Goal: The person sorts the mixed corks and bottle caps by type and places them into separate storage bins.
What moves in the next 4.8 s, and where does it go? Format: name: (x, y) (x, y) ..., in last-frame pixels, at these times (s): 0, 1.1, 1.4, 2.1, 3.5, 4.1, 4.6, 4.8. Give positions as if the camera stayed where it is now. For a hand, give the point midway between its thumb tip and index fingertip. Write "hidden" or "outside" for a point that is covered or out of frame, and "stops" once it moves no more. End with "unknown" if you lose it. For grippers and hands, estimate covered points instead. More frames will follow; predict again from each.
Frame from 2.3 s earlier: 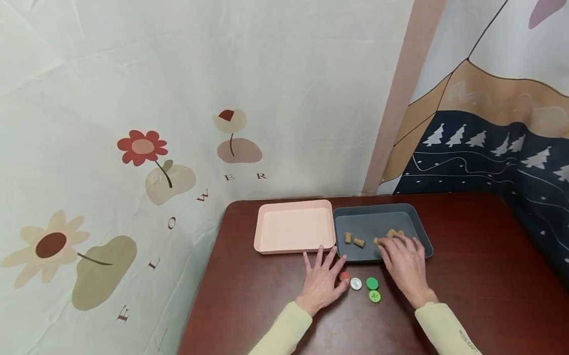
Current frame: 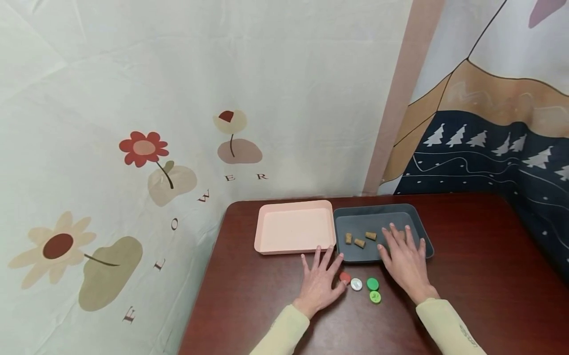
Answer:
pink tray: (295, 227) (295, 227) (295, 227) (300, 234) (309, 237) stops
dark gray tray: (382, 234) (382, 234) (382, 234) (385, 233) (397, 234) stops
left hand: (336, 269) (263, 239) (256, 239) (257, 240) (272, 244) stops
right hand: (375, 239) (326, 256) (320, 256) (327, 263) (367, 285) (363, 305) (366, 305) (363, 300)

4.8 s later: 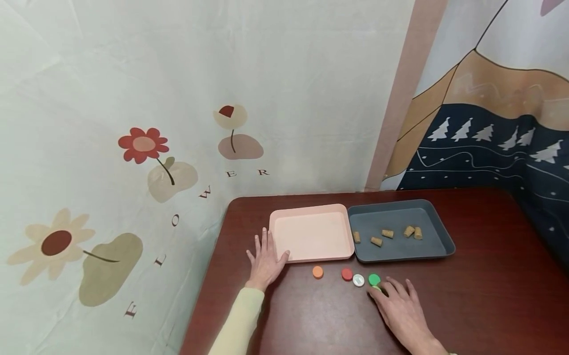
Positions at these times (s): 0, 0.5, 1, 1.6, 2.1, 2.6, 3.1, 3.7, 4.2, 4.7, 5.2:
lime green bottle cap: (375, 290) (361, 273) (341, 255) hidden hidden hidden hidden (324, 240) stops
right hand: (366, 298) (351, 282) (332, 259) (318, 241) (314, 241) (314, 241) (313, 241) (315, 236) (327, 244) (343, 263) (350, 280)

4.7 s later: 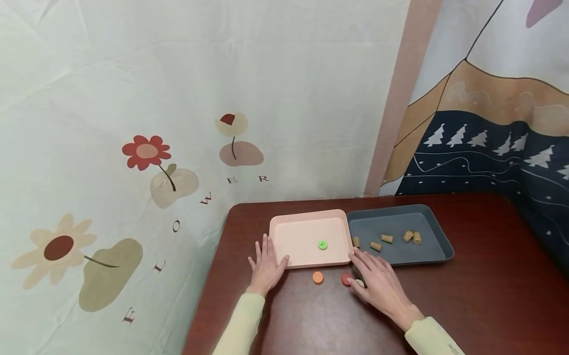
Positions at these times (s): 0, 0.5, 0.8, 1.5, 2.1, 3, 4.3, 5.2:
green bottle cap: hidden hidden hidden (377, 286) (369, 284) (345, 263) (327, 251) (326, 251)
right hand: (342, 268) (349, 284) (355, 289) (365, 293) (360, 284) (336, 264) (318, 251) (316, 250)

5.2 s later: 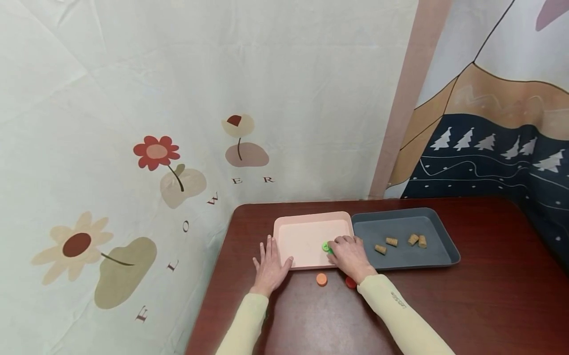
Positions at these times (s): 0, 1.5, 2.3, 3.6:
left hand: (275, 249) (275, 247) (295, 258) (323, 289)
right hand: (321, 251) (359, 259) (366, 264) unknown

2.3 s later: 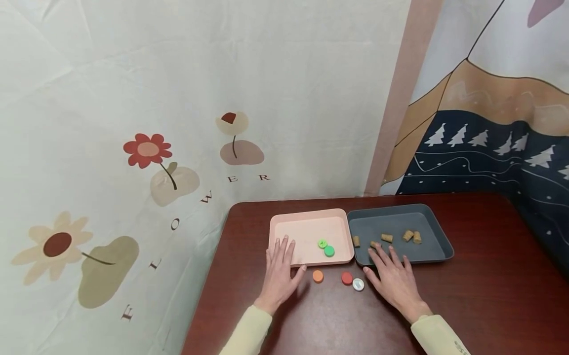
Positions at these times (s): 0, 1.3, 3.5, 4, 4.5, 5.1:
orange bottle cap: (317, 276) (318, 275) (309, 247) (307, 242) stops
left hand: (291, 255) (319, 286) (301, 249) (299, 243) stops

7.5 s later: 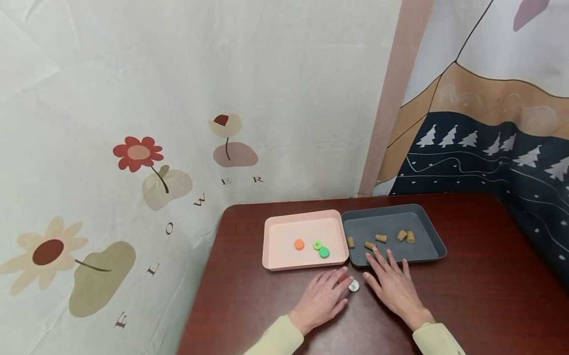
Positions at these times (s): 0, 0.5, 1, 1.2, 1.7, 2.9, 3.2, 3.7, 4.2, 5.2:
red bottle cap: (343, 280) (343, 280) (344, 280) (342, 281) (339, 282) (331, 284) (327, 279) (307, 259) (293, 247) (294, 243)
left hand: (343, 290) (346, 292) (339, 288) (336, 288) (336, 287) (324, 284) (320, 278) (300, 260) (285, 248) (283, 240)

